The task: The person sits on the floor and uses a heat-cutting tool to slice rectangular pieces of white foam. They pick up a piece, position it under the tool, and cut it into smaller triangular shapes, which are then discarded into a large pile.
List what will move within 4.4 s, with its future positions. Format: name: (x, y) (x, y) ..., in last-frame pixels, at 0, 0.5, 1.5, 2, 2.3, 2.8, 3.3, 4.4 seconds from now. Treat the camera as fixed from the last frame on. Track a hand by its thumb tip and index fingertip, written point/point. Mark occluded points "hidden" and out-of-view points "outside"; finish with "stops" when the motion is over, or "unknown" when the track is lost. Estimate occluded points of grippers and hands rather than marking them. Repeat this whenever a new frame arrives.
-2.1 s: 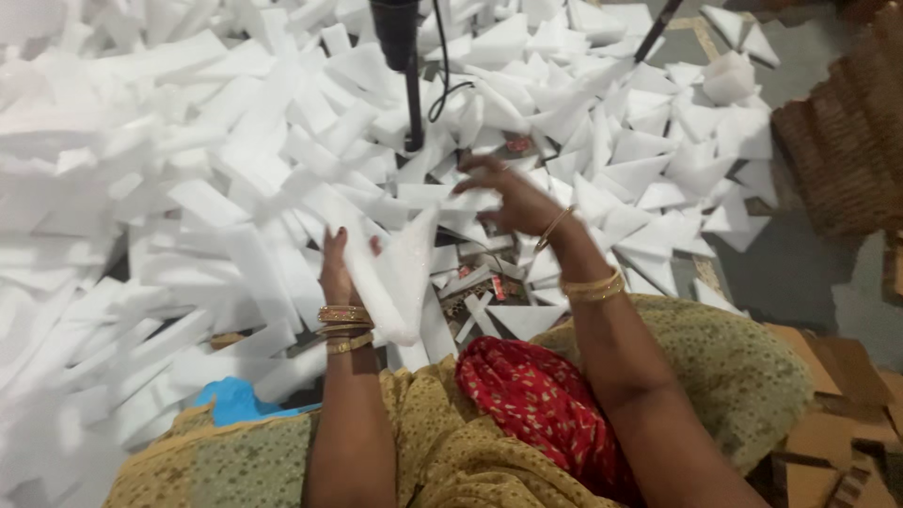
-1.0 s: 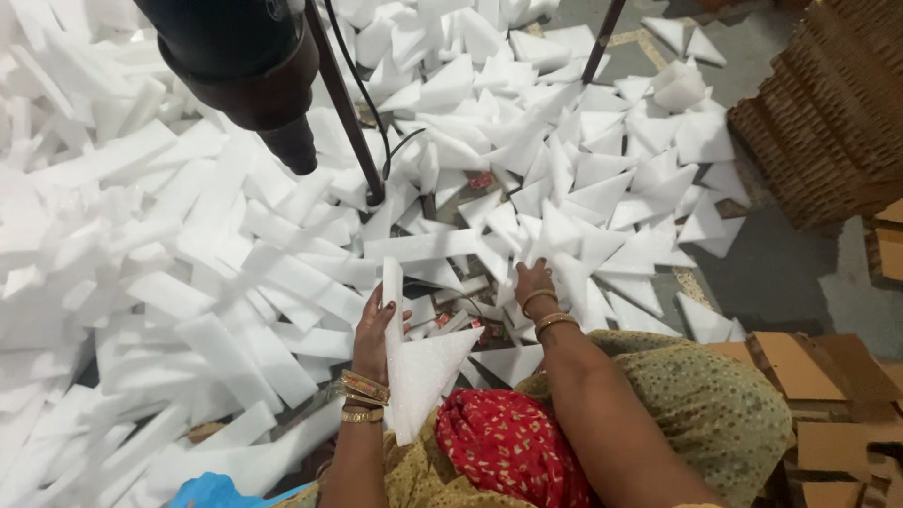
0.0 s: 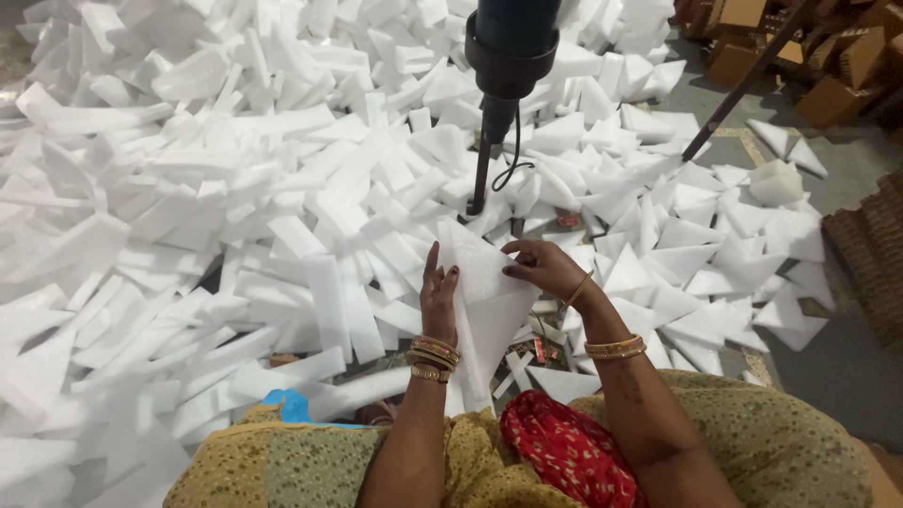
white foam strip with attached triangle: (478, 327) (481, 322) (480, 322) (498, 254) (499, 234) (506, 317) (494, 330) (219, 256)
white foam triangle: (484, 265) (487, 269) (489, 273) (513, 196) (518, 176) (520, 259) (499, 275) (166, 242)
left hand: (455, 273)/(436, 244) (453, 271)/(439, 244) (450, 266)/(443, 242) (470, 181)/(468, 167) (471, 153)/(475, 130) (473, 245)/(471, 215) (458, 264)/(455, 235) (144, 268)/(142, 258)
right hand: (507, 271)/(503, 253) (501, 270)/(486, 238) (502, 273)/(488, 239) (527, 197)/(517, 169) (539, 173)/(524, 140) (539, 260)/(527, 216) (512, 276)/(501, 233) (561, 283)/(559, 283)

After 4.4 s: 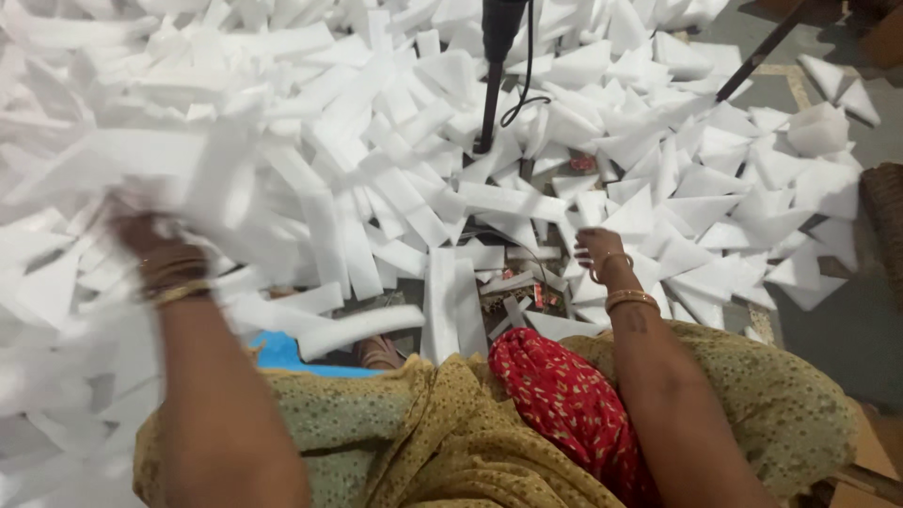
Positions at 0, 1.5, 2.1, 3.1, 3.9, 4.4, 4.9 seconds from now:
white foam strip: hidden (450, 277) (476, 255) (490, 259) (486, 262) (511, 203) (514, 207)
white foam triangle: hidden (606, 259) (577, 208) (523, 222) (519, 225) (537, 157) (548, 162)
left hand: (141, 189)/(139, 178) (459, 306)/(433, 280) (476, 237)/(451, 200) (495, 219)/(477, 176) (491, 215)/(480, 177) (485, 128)/(516, 115) (488, 128)/(507, 104)
right hand: (576, 232)/(574, 231) (600, 284)/(624, 266) (588, 223)/(597, 203) (538, 228)/(533, 187) (533, 230)/(523, 189) (553, 159)/(547, 120) (560, 157)/(549, 116)

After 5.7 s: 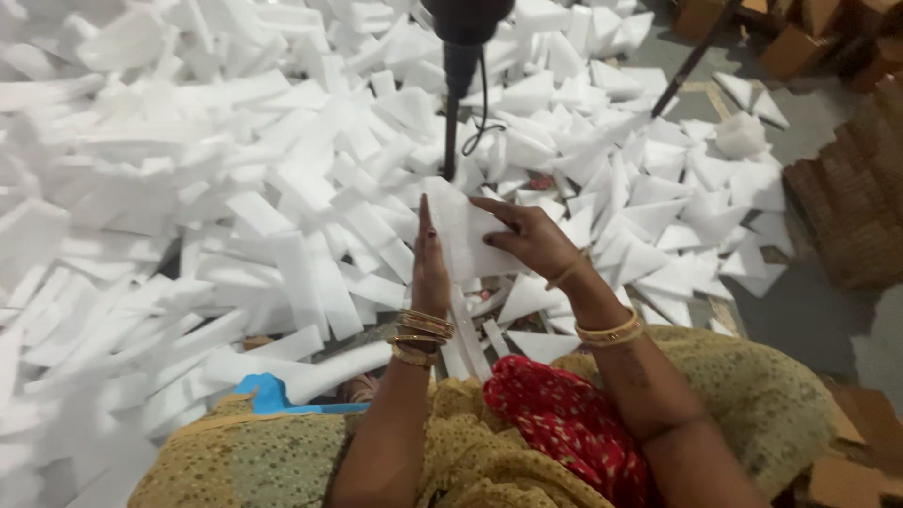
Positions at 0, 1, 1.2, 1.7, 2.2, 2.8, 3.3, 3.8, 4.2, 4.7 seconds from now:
white foam strip: (456, 289) (418, 266) (418, 266) (422, 264) (437, 267) (449, 278) (456, 274) (459, 186) (465, 237) (462, 281)
white foam triangle: (484, 243) (459, 279) (461, 274) (460, 280) (469, 287) (482, 298) (487, 294) (496, 207) (502, 255) (495, 296)
white foam triangle: (529, 296) (529, 296) (527, 294) (540, 284) (488, 212) (475, 239) (483, 231) (488, 134) (494, 182) (489, 235)
left hand: (431, 231)/(424, 196) (405, 244)/(402, 218) (404, 242)/(401, 214) (414, 243)/(406, 214) (434, 242)/(422, 207) (448, 251)/(436, 212) (454, 242)/(445, 208) (444, 135)/(445, 110) (447, 191)/(446, 161) (446, 238)/(441, 208)
right hand: (489, 242)/(473, 201) (517, 296)/(519, 296) (520, 306)/(516, 306) (523, 290)/(530, 296) (509, 220)/(507, 180) (495, 239)/(483, 205) (500, 235)/(488, 198) (503, 129)/(489, 97) (510, 187)/(494, 150) (498, 235)/(484, 197)

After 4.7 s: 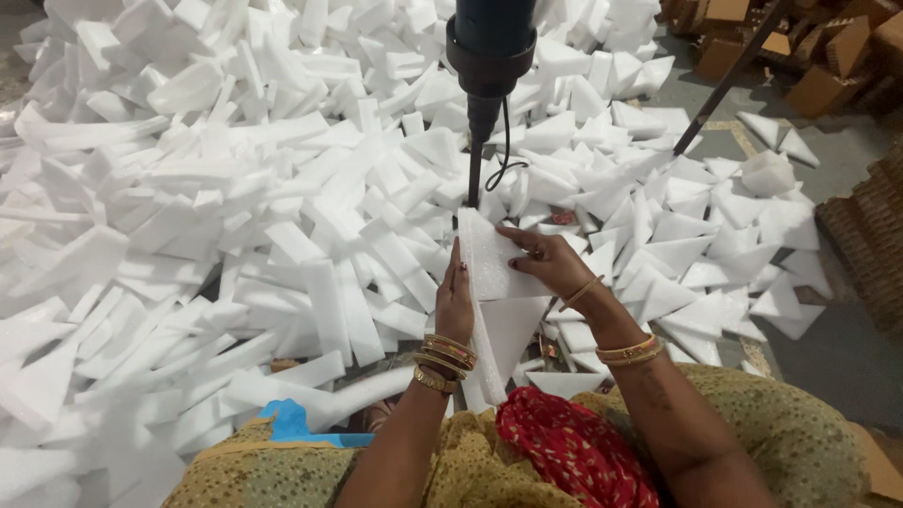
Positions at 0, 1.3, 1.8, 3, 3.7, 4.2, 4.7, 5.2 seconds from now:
white foam strip: (477, 310) (465, 294) (424, 308) hidden hidden hidden hidden hidden
white foam triangle: (509, 326) (496, 327) (454, 330) hidden hidden hidden hidden hidden
white foam triangle: (501, 265) (502, 259) (459, 272) hidden hidden hidden hidden hidden
white foam strip: hidden hidden hidden hidden hidden (349, 319) (374, 305) (443, 320)
white foam triangle: hidden hidden hidden hidden hidden (576, 350) (552, 348) (519, 285)
left hand: (462, 268)/(458, 239) (472, 307)/(469, 249) (432, 300)/(425, 265) (286, 287)/(278, 282) (372, 335)/(331, 324) (373, 339)/(339, 345) (389, 319)/(367, 315) (424, 280)/(426, 269)
right hand: (513, 266)/(500, 230) (518, 259)/(508, 229) (507, 263)/(499, 249) (527, 300)/(529, 300) (596, 319)/(618, 314) (593, 333)/(620, 326) (553, 351)/(575, 342) (533, 289)/(535, 276)

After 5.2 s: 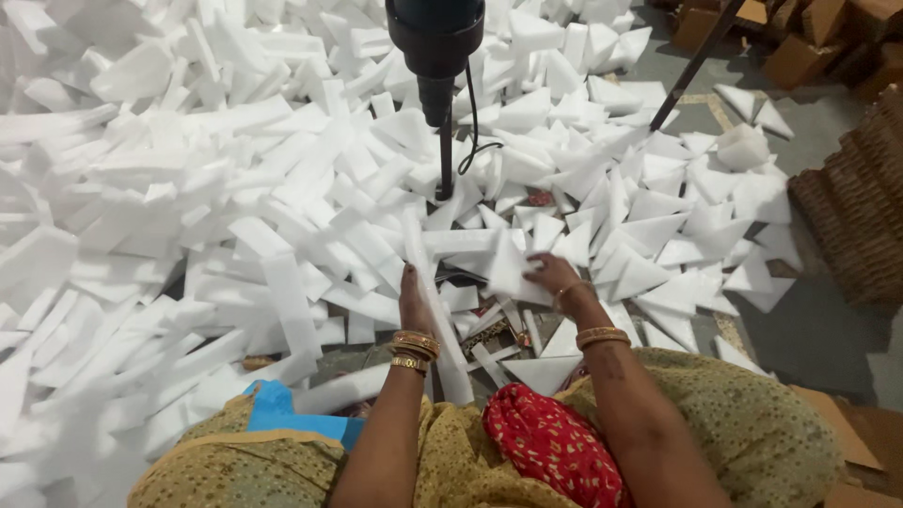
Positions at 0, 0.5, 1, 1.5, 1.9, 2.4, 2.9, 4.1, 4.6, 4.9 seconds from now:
white foam strip: (435, 310) (459, 304) (451, 308) (457, 312) (460, 313) (462, 303) (469, 219) (449, 316) (438, 280) (427, 299)
white foam triangle: (511, 271) (489, 251) (493, 259) (486, 274) (488, 275) (490, 266) (494, 180) (473, 277) (471, 283) (465, 300)
left hand: (413, 271)/(415, 258) (453, 276)/(455, 257) (442, 277)/(436, 243) (455, 286)/(437, 237) (457, 287)/(438, 237) (451, 270)/(442, 229) (437, 146)/(466, 135) (429, 274)/(423, 239) (409, 270)/(423, 263) (407, 264)/(410, 255)
right hand: (526, 275)/(528, 261) (508, 263)/(500, 232) (520, 257)/(503, 255) (497, 272)/(480, 236) (494, 267)/(482, 232) (498, 259)/(485, 224) (494, 158)/(480, 134) (473, 266)/(459, 227) (486, 278)/(475, 264) (503, 288)/(483, 267)

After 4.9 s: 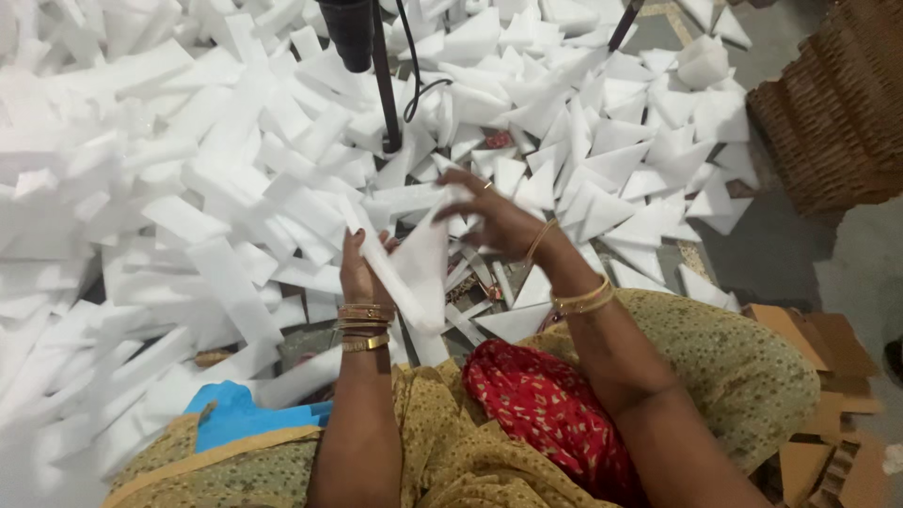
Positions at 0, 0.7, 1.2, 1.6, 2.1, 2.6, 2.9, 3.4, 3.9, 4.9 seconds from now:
white foam strip: (384, 268) (373, 274) (382, 280) (397, 284) (418, 301) (425, 305) (427, 296) (404, 194) (407, 275) (309, 307)
white foam triangle: (425, 265) (418, 272) (425, 279) (432, 293) (456, 319) (464, 323) (464, 312) (446, 213) (449, 290) (342, 314)
white foam triangle: hidden (505, 246) (491, 221) (475, 191) (446, 249) (455, 253) (453, 242) (438, 144) (437, 216) (318, 260)
left hand: (356, 233)/(360, 221) (345, 245)/(345, 214) (358, 248)/(352, 220) (377, 247)/(364, 215) (403, 260)/(379, 216) (410, 264)/(388, 219) (404, 250)/(390, 206) (383, 124)/(388, 107) (377, 217)/(374, 180) (282, 273)/(285, 250)
right hand: (463, 250)/(440, 229) (507, 275)/(495, 261) (519, 247)/(522, 237) (487, 177)/(476, 142) (451, 237)/(433, 203) (458, 241)/(437, 210) (456, 227)/(436, 198) (440, 125)/(423, 100) (434, 201)/(409, 166) (445, 223)/(435, 208)

